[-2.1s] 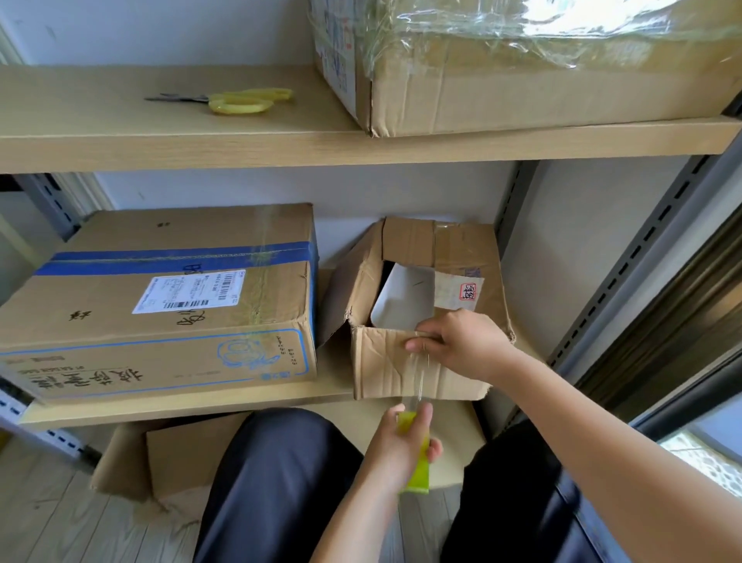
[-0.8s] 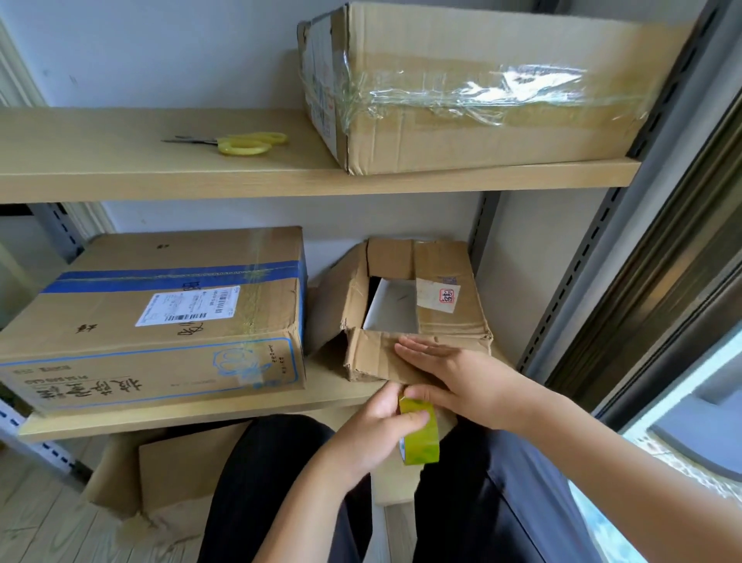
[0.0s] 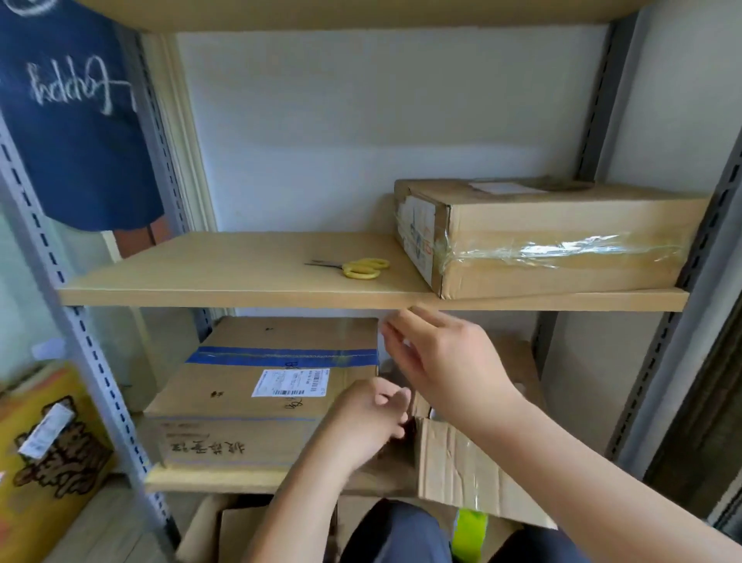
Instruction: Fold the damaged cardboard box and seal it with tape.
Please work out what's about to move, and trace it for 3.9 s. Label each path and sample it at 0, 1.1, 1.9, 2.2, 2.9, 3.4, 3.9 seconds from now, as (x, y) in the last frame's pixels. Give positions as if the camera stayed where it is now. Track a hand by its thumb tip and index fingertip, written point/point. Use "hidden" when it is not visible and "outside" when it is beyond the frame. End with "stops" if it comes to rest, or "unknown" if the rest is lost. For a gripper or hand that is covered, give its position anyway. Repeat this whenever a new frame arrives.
yellow-green roll of packing tape: (468, 535) (475, 525) (510, 490) (505, 507) (515, 522) (512, 530) (507, 555)
yellow-handled scissors: (351, 268) (491, 457) (513, 445) (516, 447) (571, 504) (562, 505) (561, 529)
left hand: (408, 385)/(412, 407) (485, 520)/(465, 492) (521, 460)/(523, 448) (516, 472)/(520, 461) (529, 492)/(528, 482) (526, 494)/(522, 486) (522, 512)/(522, 510)
right hand: (391, 322)/(396, 332) (499, 470)/(501, 467) (538, 456)/(514, 423) (537, 451)/(519, 436) (550, 507)/(590, 536) (542, 507)/(579, 528) (542, 532)/(579, 548)

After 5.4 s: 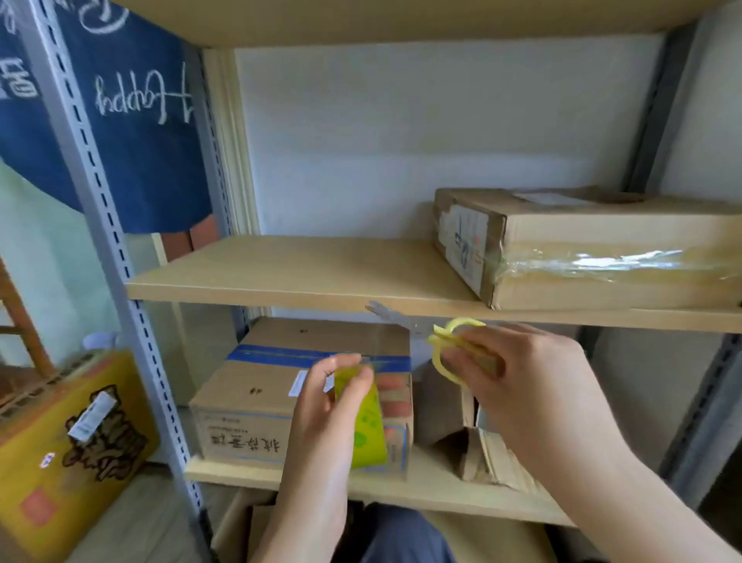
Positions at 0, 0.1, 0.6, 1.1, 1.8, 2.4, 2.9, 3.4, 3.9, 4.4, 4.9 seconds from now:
small damaged cardboard box: (475, 435) (475, 435) (475, 435) (475, 435) (532, 413) (562, 402) (572, 409) (556, 413) (558, 440) (567, 437) (546, 439)
yellow-green roll of packing tape: (362, 418) (346, 387) (336, 340) (346, 362) (341, 347) stops
yellow-handled scissors: (435, 334) (393, 279) (368, 267) stops
left hand: (369, 369)/(368, 361) (350, 349)/(354, 330) (336, 303)/(341, 288) (331, 305)/(326, 329) (531, 489)/(518, 465) (573, 464)/(563, 455) (575, 433)/(562, 435) (548, 465)/(553, 445) (528, 413)/(513, 390) (474, 434)/(471, 400) (454, 435)/(439, 447)
right hand: (447, 352)/(452, 353) (401, 281)/(418, 288) (317, 282)/(331, 294) (345, 270)/(359, 279) (578, 432)/(575, 449) (614, 464)/(592, 453) (635, 451)/(620, 431) (507, 425)/(518, 425) (631, 427)/(644, 389) (617, 428)/(604, 395) (575, 443)/(564, 426)

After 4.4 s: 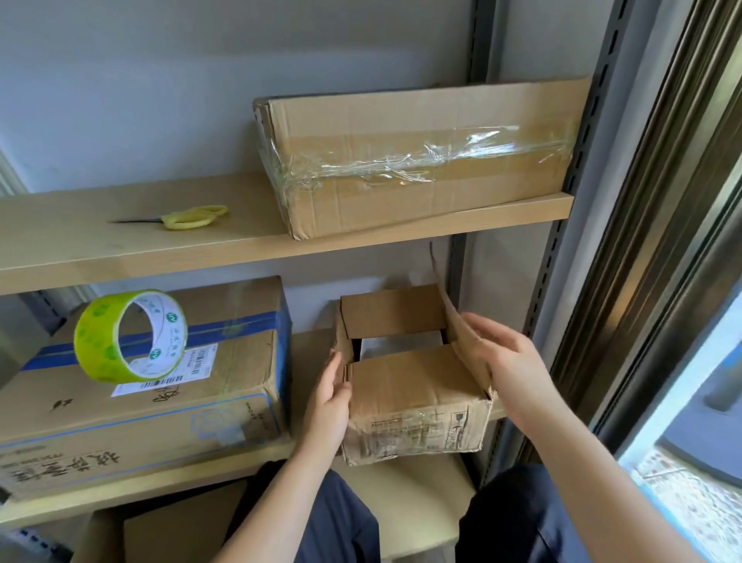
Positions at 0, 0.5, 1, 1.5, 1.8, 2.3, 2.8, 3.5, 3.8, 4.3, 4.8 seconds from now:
small damaged cardboard box: (408, 374) (395, 378) (399, 374) (410, 382) (416, 370) (404, 378) (402, 391) (400, 366) (394, 368) (390, 363) (390, 363)
left hand: (347, 382)/(343, 348) (326, 389)/(319, 404) (383, 364)/(363, 337) (401, 373)/(363, 336) (370, 343)/(341, 313) (319, 362)/(314, 358) (316, 377)/(312, 395) (310, 333)/(317, 353) (292, 320)/(291, 320) (45, 363)/(59, 359) (37, 269)/(84, 318)
right hand: (471, 343)/(460, 313) (435, 369)/(429, 352) (453, 372)/(446, 361) (451, 387)/(459, 410) (448, 362)/(488, 322) (447, 316)/(460, 311) (467, 321)/(469, 348) (465, 305)/(467, 334) (442, 296)/(454, 299) (95, 262)/(169, 271) (36, 266)/(93, 299)

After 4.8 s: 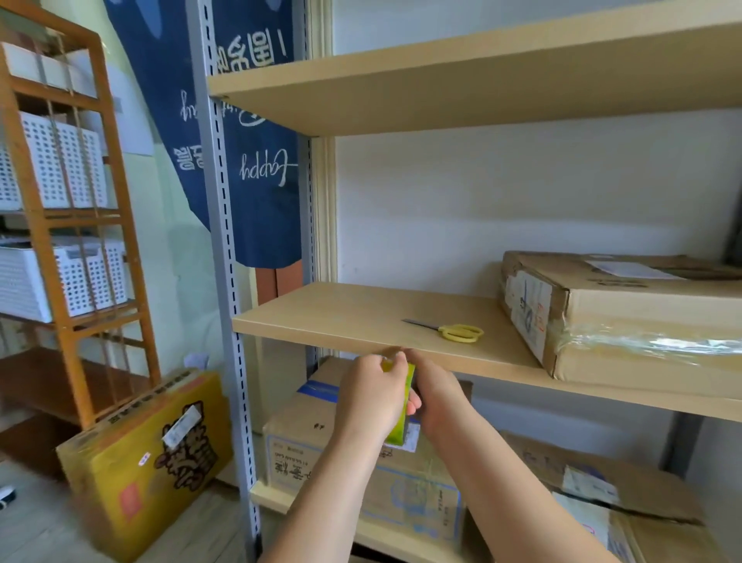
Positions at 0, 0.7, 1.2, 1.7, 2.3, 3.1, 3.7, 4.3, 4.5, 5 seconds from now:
small damaged cardboard box: (603, 505) (603, 505) (603, 505) (597, 519) (590, 515) (583, 519) (591, 538) (594, 544) (602, 550) (622, 556)
yellow-green roll of packing tape: (400, 404) (494, 537) (567, 473) (564, 463) (565, 459) (563, 472) (486, 442) (475, 459) (480, 471) (493, 476)
left hand: (395, 349)/(406, 386) (520, 522)/(515, 496) (604, 468)/(553, 463) (611, 462)/(589, 452) (616, 470)/(594, 451) (622, 470)/(583, 461) (531, 438)/(499, 419) (526, 468)/(511, 458) (528, 472)/(519, 457) (551, 475)/(509, 458)
right hand: (392, 347)/(394, 370) (549, 504)/(532, 514) (717, 492)/(703, 479) (718, 503)/(701, 497) (712, 526)/(701, 526) (674, 486)/(680, 527) (684, 493)/(696, 544) (696, 502)/(709, 552) (702, 506)/(717, 557) (689, 515)/(722, 522)

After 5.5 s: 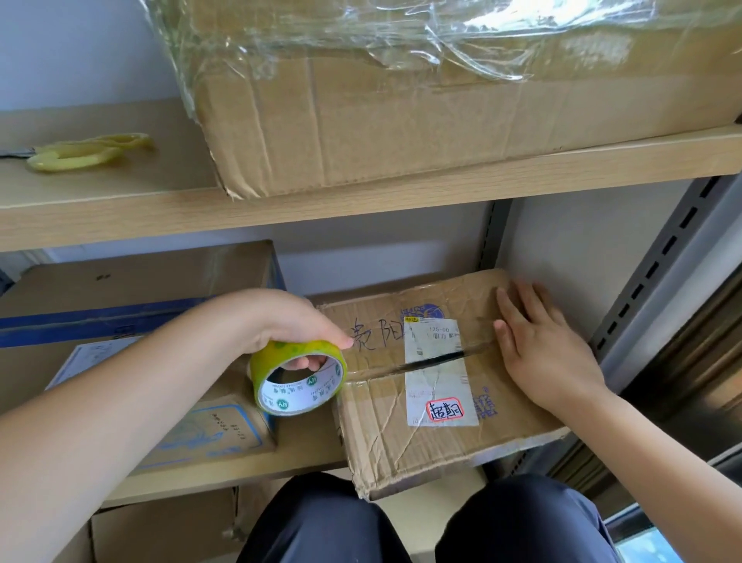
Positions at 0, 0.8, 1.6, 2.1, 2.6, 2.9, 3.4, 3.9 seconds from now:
small damaged cardboard box: (438, 377) (444, 382) (462, 380) (463, 378) (457, 385) (451, 396) (415, 393) (415, 393)
yellow-green roll of packing tape: (298, 376) (295, 397) (284, 395) (297, 401) (299, 423) (295, 462) (273, 479) (219, 504)
left hand: (356, 342)/(328, 364) (344, 340)/(305, 389) (342, 359)/(305, 361) (342, 362)/(318, 389) (331, 393)/(326, 407) (331, 418)/(317, 437) (313, 419)/(301, 435) (195, 352)/(218, 357)
right hand: (497, 320)/(500, 287) (380, 316)/(381, 321) (385, 316)/(387, 313) (374, 334)/(378, 293) (370, 352)/(380, 314) (328, 400)/(355, 330) (263, 386)/(294, 395) (88, 121)/(83, 144)

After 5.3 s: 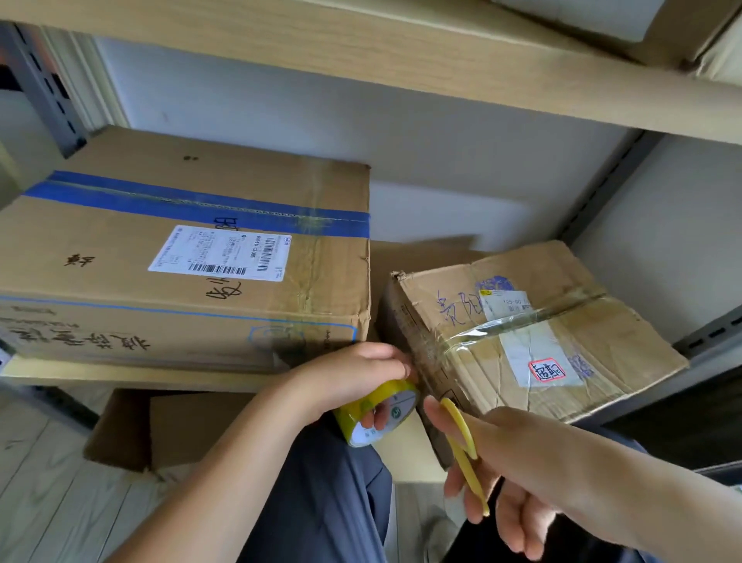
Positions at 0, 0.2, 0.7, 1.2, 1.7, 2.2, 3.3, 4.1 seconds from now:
small damaged cardboard box: (522, 342) (522, 342) (522, 342) (522, 342) (522, 342) (522, 342) (522, 342) (536, 354)
yellow-green roll of packing tape: (377, 412) (375, 412) (370, 415) (369, 413) (333, 359) (137, 189) (183, 168) (161, 164)
yellow-handled scissors: (454, 427) (439, 418) (425, 408) (421, 413) (412, 286) outside outside outside
left hand: (407, 367)/(417, 379) (406, 368)/(411, 382) (400, 365)/(402, 382) (396, 360)/(402, 383) (331, 273)/(369, 302) (16, 20)/outside outside/(87, 65) (496, 291)/(480, 294)
right hand: (403, 361)/(423, 476) (401, 389)/(436, 478) (385, 396)/(425, 467) (396, 415)/(412, 463) (395, 359)/(452, 342) outside outside (526, 347)/(516, 299)

